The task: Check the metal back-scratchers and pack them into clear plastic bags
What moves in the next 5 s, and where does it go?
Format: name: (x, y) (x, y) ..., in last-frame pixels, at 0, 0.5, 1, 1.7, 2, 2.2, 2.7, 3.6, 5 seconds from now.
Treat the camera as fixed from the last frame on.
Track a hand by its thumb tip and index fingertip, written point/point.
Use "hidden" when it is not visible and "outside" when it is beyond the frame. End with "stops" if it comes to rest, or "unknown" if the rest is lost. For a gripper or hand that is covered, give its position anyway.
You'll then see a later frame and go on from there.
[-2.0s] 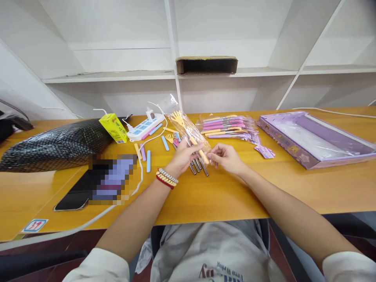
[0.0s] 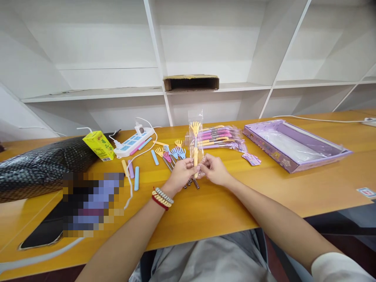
yellow back-scratcher in clear plastic bag: (196, 146) (197, 143) (197, 140) (201, 155) (203, 156) (204, 157) (202, 152) stops
small purple label card: (251, 159) (251, 159) (253, 156) (230, 143) (231, 142) (234, 142) (236, 140) (233, 143) (229, 143)
left hand: (204, 169)/(203, 162) (191, 166)/(193, 159) (190, 164)/(186, 158) (189, 169)/(189, 162) (189, 170)/(190, 163) (188, 170)/(190, 163) (183, 163)/(183, 157) stops
right hand: (199, 166)/(203, 167) (242, 151)/(249, 151) (249, 155)/(254, 152) (224, 145)/(226, 147) (225, 145)/(228, 146) (229, 142)/(232, 145) (233, 139)/(234, 135) (234, 141)/(229, 139) (229, 145)/(231, 142)

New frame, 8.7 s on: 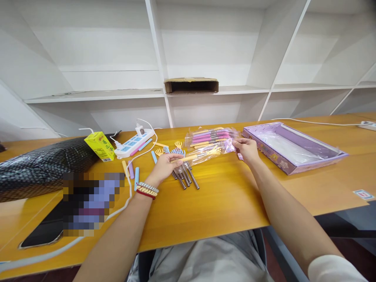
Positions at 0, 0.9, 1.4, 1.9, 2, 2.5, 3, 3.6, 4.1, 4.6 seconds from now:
right hand: (231, 141)/(232, 143) (230, 151)/(231, 148) (229, 150)/(230, 150) (228, 153)/(234, 154) (228, 153)/(232, 154) (234, 147)/(231, 148) (229, 149)/(230, 151) (230, 149)/(230, 150) (225, 148)/(225, 147) (223, 150)/(224, 149)

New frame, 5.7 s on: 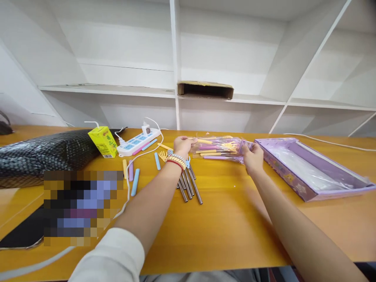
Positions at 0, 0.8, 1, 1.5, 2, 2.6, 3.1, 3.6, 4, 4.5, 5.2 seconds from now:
yellow back-scratcher in clear plastic bag: (216, 146) (221, 137) stops
metal back-scratcher with blue claw: hidden hidden hidden hidden (193, 179) (192, 176) (193, 167) (190, 171) (190, 166) (187, 164) (184, 162)
left hand: (198, 138)/(188, 137) (207, 136)/(204, 138) (211, 138)/(207, 139) (210, 142)/(205, 136) (182, 166)/(182, 166) (189, 176)/(189, 169) (187, 166)/(185, 168) (191, 167)/(184, 175) (192, 167)/(188, 174) (190, 165)/(190, 169) (189, 163)/(188, 169)

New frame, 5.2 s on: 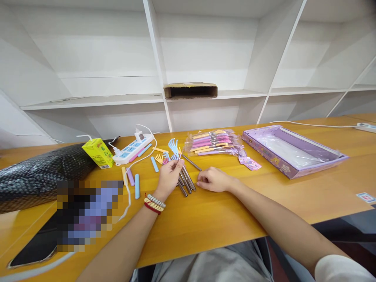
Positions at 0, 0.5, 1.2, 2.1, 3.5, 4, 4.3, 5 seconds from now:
metal back-scratcher with blue claw: (180, 161) (175, 162) (173, 166) (192, 177) (214, 159) (214, 159) (213, 160) (212, 157)
light blue handle grip: (154, 164) (154, 164) (154, 164) (154, 164) (161, 157) (176, 162) (179, 163) (183, 168)
left hand: (183, 162)/(183, 167) (177, 157)/(175, 164) (174, 158)/(178, 164) (195, 172)/(193, 178) (166, 164)/(158, 153) (175, 166)/(178, 164) (180, 166)/(180, 165) (185, 169)/(187, 165)
right hand: (199, 185)/(200, 185) (244, 138)/(243, 140) (243, 141)/(242, 141) (210, 163)/(207, 158) (228, 146)/(228, 153) (228, 146)/(228, 154) (227, 146)/(227, 155) (231, 144)/(229, 151)

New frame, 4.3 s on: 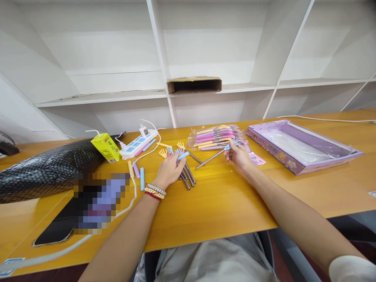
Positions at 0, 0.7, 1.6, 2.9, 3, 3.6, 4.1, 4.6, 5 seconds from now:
metal back-scratcher with blue claw: (216, 155) (214, 152) (213, 153) (213, 156) (212, 156) (214, 158) (210, 163) (208, 165) (204, 163)
light blue handle grip: (182, 157) (185, 162) (182, 163) (183, 163) (183, 163) (184, 167) (192, 170) (194, 171) (188, 165)
left hand: (183, 160)/(183, 160) (188, 164)/(190, 160) (190, 164)/(188, 163) (186, 165)/(187, 162) (187, 166)/(187, 162) (189, 168)/(190, 169) (196, 170)/(194, 174) (198, 172)/(196, 176) (192, 167)/(190, 167)
right hand: (230, 141)/(230, 149) (235, 138)/(232, 146) (228, 147)/(227, 150) (224, 152)/(226, 151) (225, 152)/(226, 151) (224, 155)/(229, 153) (216, 160)/(221, 157) (212, 163)/(218, 160) (212, 164)/(212, 162)

